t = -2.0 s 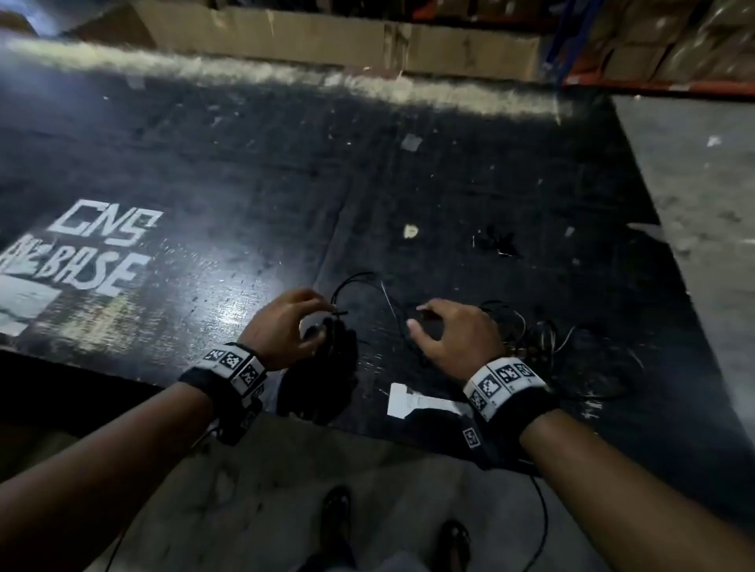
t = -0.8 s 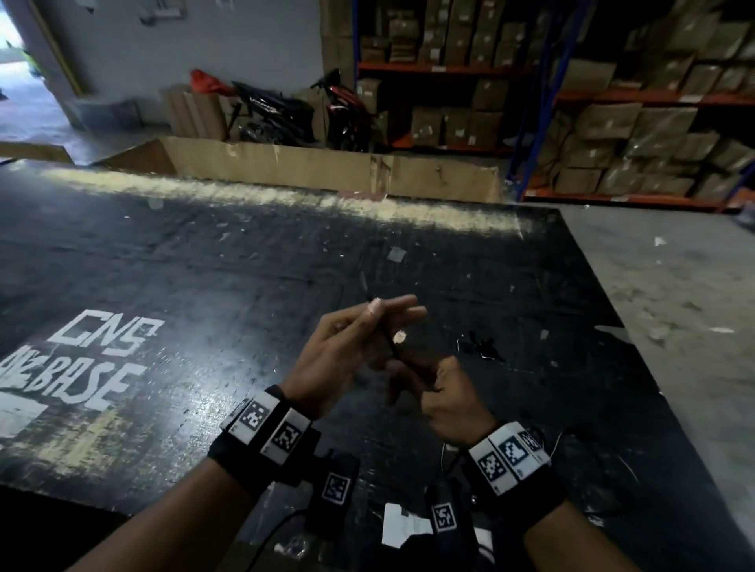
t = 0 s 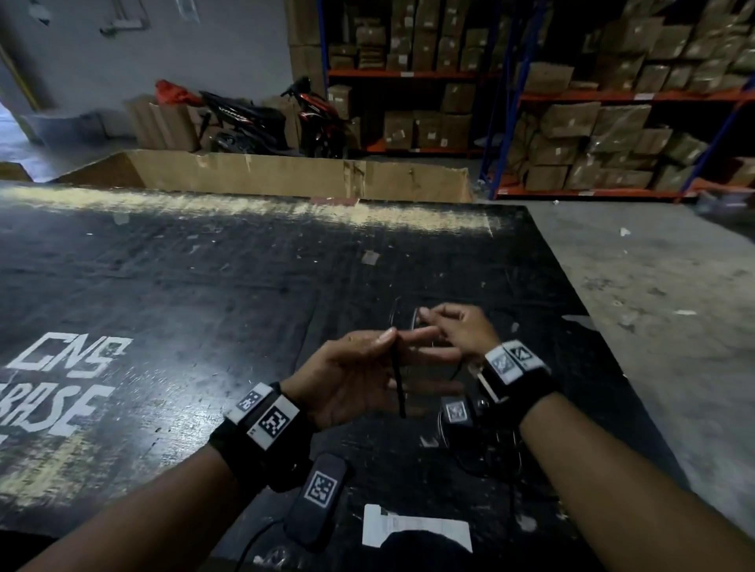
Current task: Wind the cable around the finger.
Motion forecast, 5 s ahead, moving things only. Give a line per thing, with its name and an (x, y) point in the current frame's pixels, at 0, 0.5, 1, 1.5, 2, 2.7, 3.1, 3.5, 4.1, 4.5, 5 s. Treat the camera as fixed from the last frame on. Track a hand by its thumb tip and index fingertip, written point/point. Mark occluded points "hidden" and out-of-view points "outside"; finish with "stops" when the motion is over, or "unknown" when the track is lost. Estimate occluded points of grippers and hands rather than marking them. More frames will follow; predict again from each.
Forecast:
black cable: (399, 377) (372, 353) (353, 309) (322, 253) (381, 365) (353, 274) (371, 297) (393, 373) (360, 284) (368, 285) (395, 365)
left hand: (400, 339)/(440, 338) (377, 326)/(404, 321) (341, 277)/(364, 261) (283, 195)/(314, 171) (400, 333)/(426, 339) (332, 230)/(355, 214) (361, 247)/(402, 232) (408, 337)/(435, 342) (343, 240)/(370, 224) (358, 228)/(400, 215) (407, 356)/(413, 381)
right hand: (417, 313)/(418, 325) (397, 291)/(406, 292) (388, 313)/(366, 303) (392, 340)/(373, 336) (407, 314)/(413, 318) (404, 333)/(388, 328) (425, 350)/(415, 358) (408, 297)/(422, 310) (405, 334)/(389, 338) (421, 356)/(410, 362) (408, 308)/(411, 313)

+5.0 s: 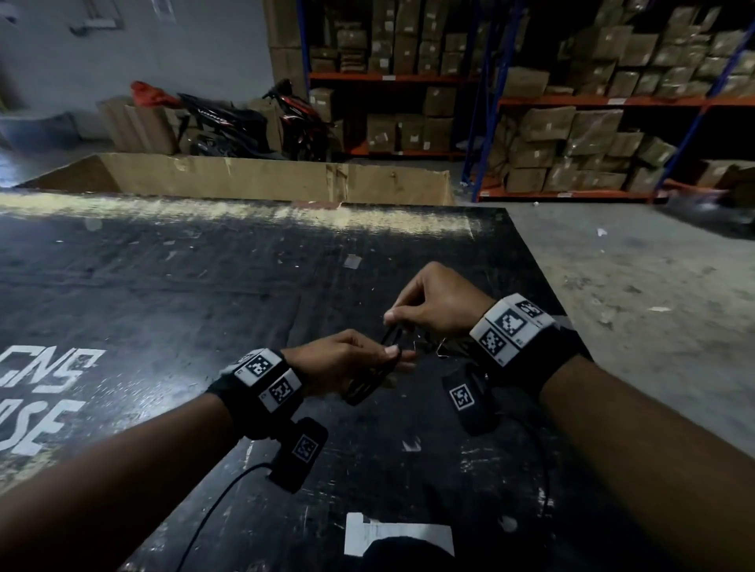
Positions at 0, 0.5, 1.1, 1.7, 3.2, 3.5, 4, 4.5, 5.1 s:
black cable: (373, 372) (353, 312) (372, 279) (379, 369) (386, 380) (382, 385) (363, 297) (342, 257) (364, 359)
left hand: (385, 362)/(391, 387) (348, 275)/(376, 264) (369, 227)/(413, 220) (401, 341)/(410, 376) (403, 359)/(402, 407) (405, 370)/(384, 413) (351, 257)/(376, 243) (322, 207)/(369, 186) (393, 324)/(389, 356)
right hand: (385, 314)/(388, 319) (413, 317)/(402, 316) (413, 330)/(406, 342) (404, 308)/(412, 316) (425, 342)/(427, 346) (410, 319)/(422, 322) (403, 334)/(386, 326) (422, 364)/(406, 362) (386, 309)/(388, 310)

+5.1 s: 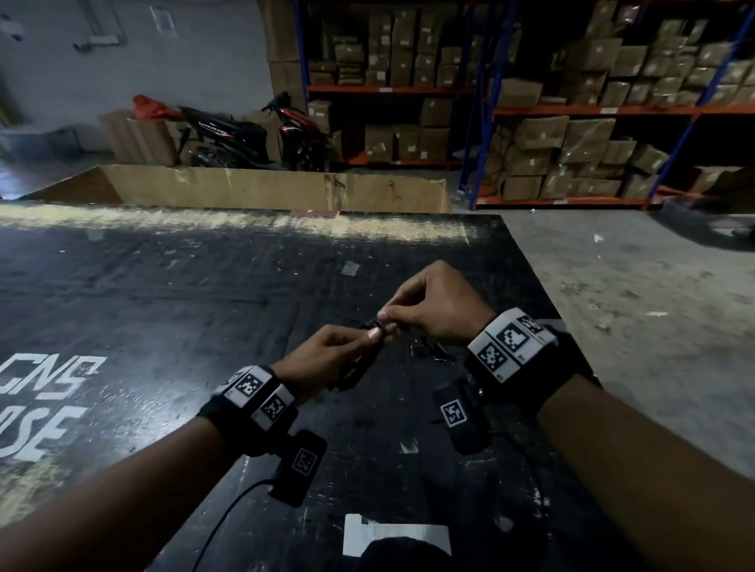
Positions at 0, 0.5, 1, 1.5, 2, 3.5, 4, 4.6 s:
black cable: (360, 360) (334, 264) (370, 358) (356, 339) (343, 278) (362, 377) (379, 435) (388, 421)
left hand: (387, 325)/(384, 358) (306, 222)/(337, 204) (383, 336)/(390, 375) (371, 304)/(385, 334) (317, 235)/(353, 217) (363, 332)/(377, 351) (382, 378)/(371, 406) (392, 383)/(382, 403)
right hand: (380, 311)/(382, 313) (399, 340)/(381, 336) (404, 329)/(405, 335) (385, 302)/(378, 299) (394, 362)/(381, 364) (369, 426)/(366, 385) (400, 398)/(397, 379) (404, 385)/(405, 378)

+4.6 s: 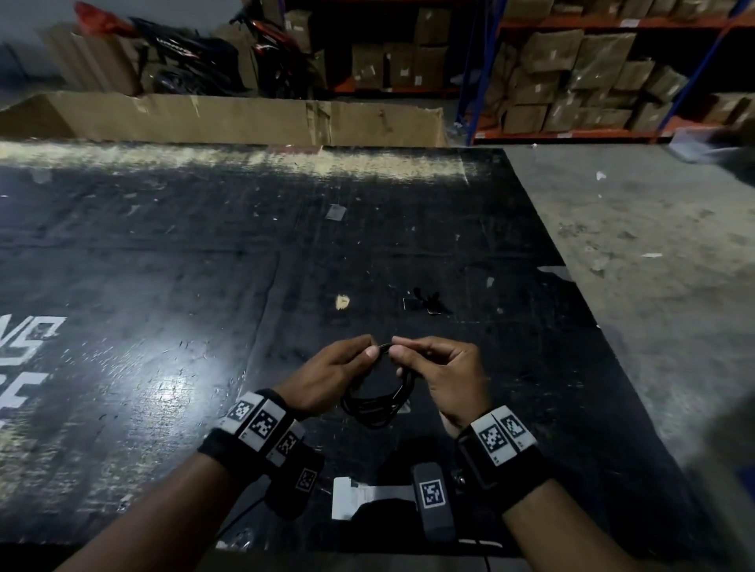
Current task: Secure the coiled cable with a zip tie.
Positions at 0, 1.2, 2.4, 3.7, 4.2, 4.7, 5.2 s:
black cable: (377, 389) (375, 360) (412, 333) (396, 350) (392, 357) (392, 357) (393, 363)
black binder clip: (434, 305) (453, 311) (407, 297) (394, 307) (402, 318) (406, 323) (407, 328)
left hand: (381, 348)/(371, 368) (364, 328)/(363, 348) (406, 325)/(401, 336) (379, 310)/(396, 299) (385, 322)/(401, 308) (385, 331)/(402, 311) (387, 332)/(407, 318)
right hand: (395, 349)/(397, 342) (453, 305)/(457, 301) (411, 324)/(407, 314) (410, 364)/(415, 340) (419, 338)/(415, 329) (415, 338)/(410, 321) (421, 335)/(421, 326)

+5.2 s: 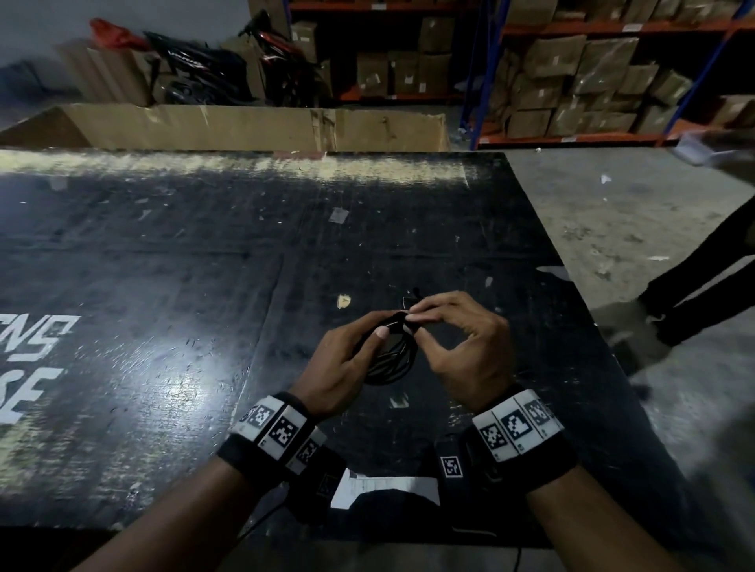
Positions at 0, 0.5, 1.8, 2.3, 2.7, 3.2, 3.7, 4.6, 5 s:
black cable: (388, 354) (398, 361) (385, 318) (390, 359) (388, 340) (379, 336) (374, 316) (355, 329) (343, 333)
black binder clip: (401, 321) (407, 315) (337, 292) (362, 344) (380, 384) (373, 380) (401, 349) (380, 351) (370, 347)
left hand: (382, 325)/(402, 311) (392, 328)/(414, 320) (345, 312)/(364, 307) (393, 320)/(398, 343) (368, 308)/(380, 330) (363, 291)/(367, 323) (347, 277)/(356, 308) (343, 288)/(343, 319) (325, 295)/(335, 321)
right hand: (415, 327)/(414, 318) (415, 322)/(420, 313) (412, 324)/(412, 323) (395, 337)/(393, 331) (403, 323)/(409, 318) (401, 312)/(399, 307) (379, 362)/(382, 356) (410, 314)/(411, 321) (412, 305)/(417, 283)

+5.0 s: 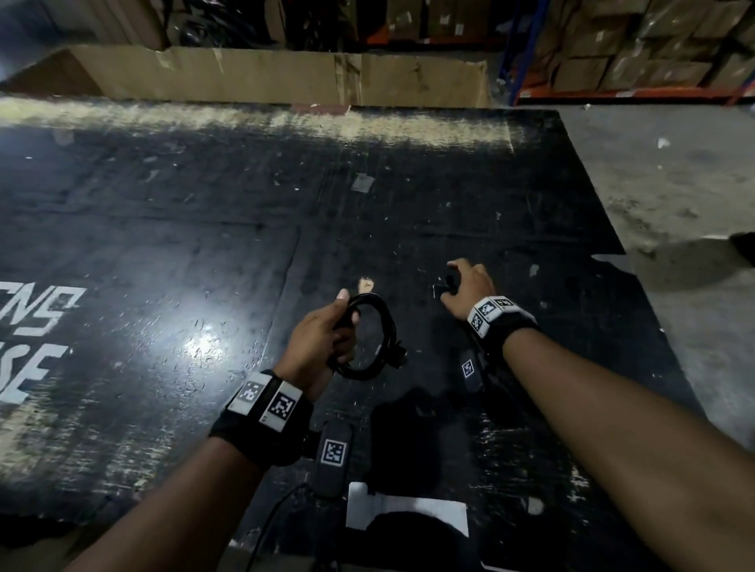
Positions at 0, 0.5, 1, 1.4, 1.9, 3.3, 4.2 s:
black cable: (365, 337) (348, 340) (371, 328) (425, 337) (419, 351) (409, 384) (431, 324)
black binder clip: (396, 355) (387, 359) hidden hidden hidden (388, 421) (381, 332)
black binder clip: (445, 285) (439, 293) (385, 338) (409, 301) (413, 302) (435, 349) (480, 326)
left hand: (345, 290)/(356, 323) (325, 313)/(321, 324) (346, 307)/(356, 308) (401, 317)/(400, 316) (397, 310)/(409, 300) (429, 354)/(412, 351) (392, 346)/(389, 324)
right hand: (443, 296)/(450, 270) (444, 294)/(453, 283) (400, 343)/(409, 340) (426, 330)/(443, 334) (424, 331)/(439, 334) (441, 360)/(446, 353) (474, 334)/(488, 321)

